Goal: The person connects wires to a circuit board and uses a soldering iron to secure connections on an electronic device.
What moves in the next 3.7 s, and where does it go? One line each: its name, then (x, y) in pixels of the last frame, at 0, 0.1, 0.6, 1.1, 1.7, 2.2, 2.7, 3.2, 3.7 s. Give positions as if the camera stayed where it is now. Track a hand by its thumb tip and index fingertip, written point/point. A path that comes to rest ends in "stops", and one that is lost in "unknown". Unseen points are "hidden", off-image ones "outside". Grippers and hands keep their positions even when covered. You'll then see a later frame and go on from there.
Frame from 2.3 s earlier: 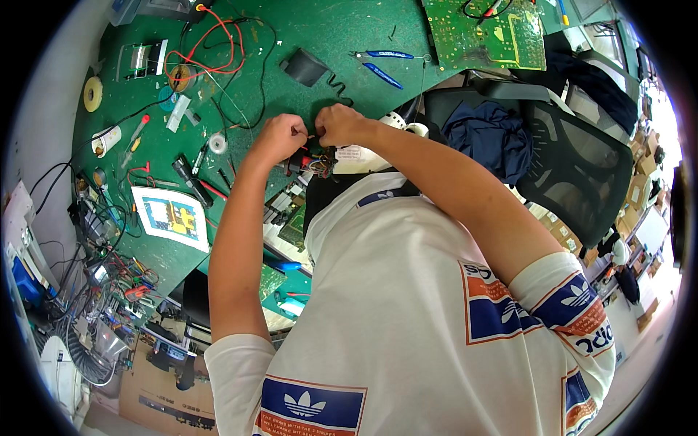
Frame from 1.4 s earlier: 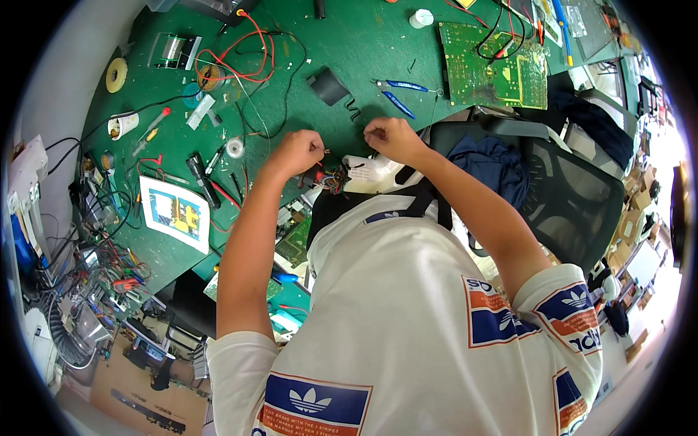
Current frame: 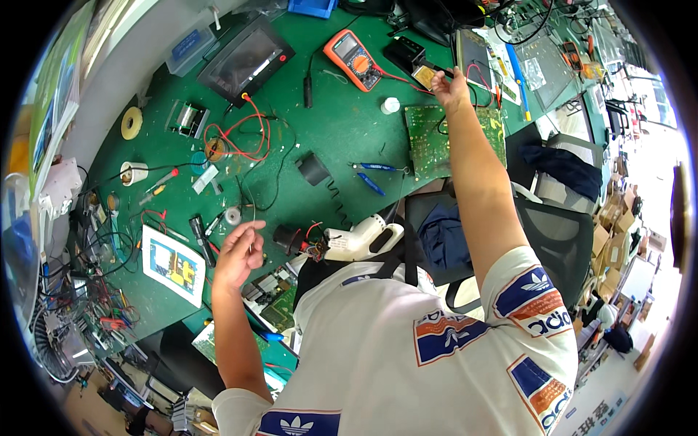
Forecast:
soldering iron with dark handle: (445, 72) (446, 78) (456, 100) (434, 144) (426, 178) (436, 178) (450, 124) (446, 118) (450, 116)
silver solder wire: (253, 213) (247, 219) (205, 204) (220, 250) (294, 290) (325, 292) (308, 289) (306, 283) (302, 284)
left hand: (247, 229)/(260, 228) (239, 228)/(254, 223) (198, 209)/(210, 206) (201, 246)/(226, 242) (284, 286)/(284, 278) (326, 294)/(327, 286) (302, 290)/(298, 282) (298, 285)/(296, 277) (294, 287)/(291, 278)
right hand: (457, 67)/(443, 72) (456, 76)/(447, 79) (468, 100)/(461, 98) (475, 154)/(448, 144) (447, 176)/(435, 170) (461, 174)/(444, 173) (441, 109)/(444, 105) stops

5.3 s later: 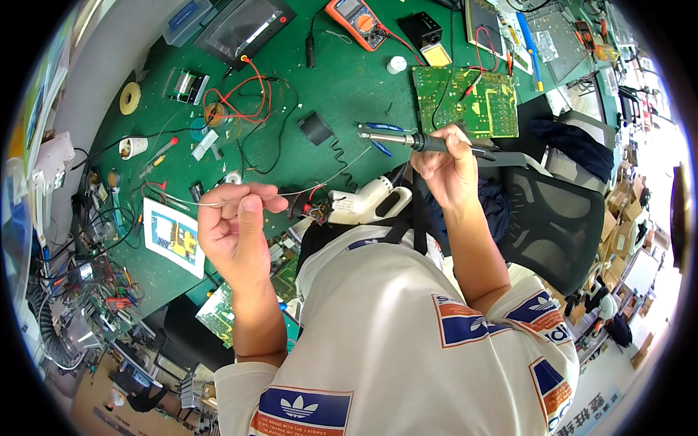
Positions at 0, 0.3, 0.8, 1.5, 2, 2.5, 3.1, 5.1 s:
soldering iron with dark handle: (428, 143) (423, 149) (421, 154) (420, 155) (420, 156) stops
silver solder wire: (267, 196) (255, 200) (253, 198) (254, 196) (254, 195) (254, 194) (254, 194) hidden
right hand: (456, 136)/(436, 138) (448, 142)/(431, 143) (445, 146)/(429, 148) (443, 147)/(427, 149) (441, 149)/(427, 150) (440, 150)/(426, 150) stops

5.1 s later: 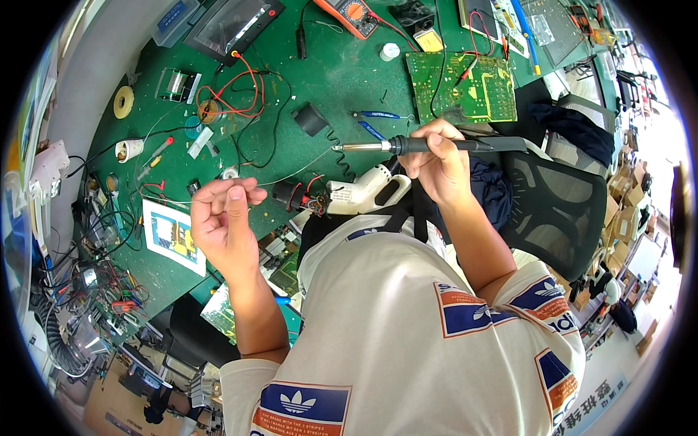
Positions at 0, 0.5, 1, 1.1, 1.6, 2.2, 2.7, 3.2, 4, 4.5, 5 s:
soldering iron with dark handle: (413, 145) (413, 144) (413, 143) (413, 144) (412, 144) (420, 134) (412, 130) stops
silver solder wire: hidden (250, 187) (248, 189) (248, 189) (248, 188) (192, 222) (225, 248) (242, 150) stops
right hand: (436, 135)/(419, 138) (435, 135)/(419, 138) (436, 134)/(419, 137) (435, 134)/(419, 137) (434, 134)/(418, 137) (443, 127)/(426, 128) (435, 123)/(419, 124) stops

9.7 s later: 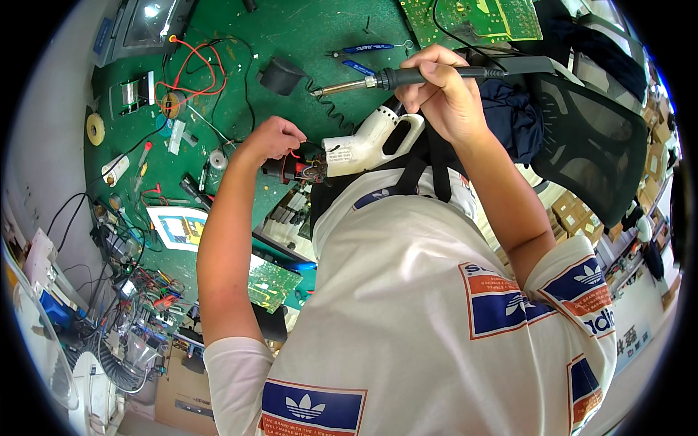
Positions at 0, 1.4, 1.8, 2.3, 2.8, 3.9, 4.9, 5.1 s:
soldering iron with dark handle: (400, 77) (398, 81) (392, 94) (393, 92) (389, 95) (359, 115) (349, 126) (349, 126)
right hand: (426, 66)/(408, 69) (420, 70)/(406, 73) (404, 83)/(390, 88) (409, 82)/(395, 84) (400, 83)/(388, 87) (360, 111)/(355, 115) (343, 124)/(343, 129) (342, 125)/(342, 129)

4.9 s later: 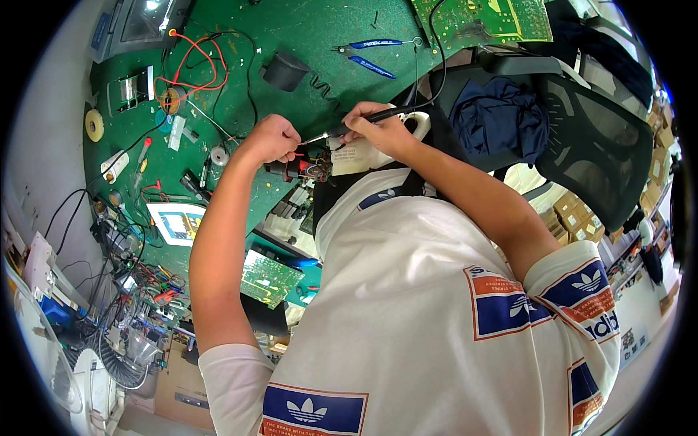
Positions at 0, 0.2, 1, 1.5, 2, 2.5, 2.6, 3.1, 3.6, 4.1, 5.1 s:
right hand: (349, 122)/(348, 127) (348, 123)/(347, 127) (344, 134)/(343, 135) (345, 131)/(344, 133) (344, 130)/(344, 132) (347, 127)/(346, 130) (347, 126)/(346, 129) (346, 124)/(345, 124) (352, 121)/(349, 118) (358, 122)/(354, 121) (344, 136)/(341, 127)

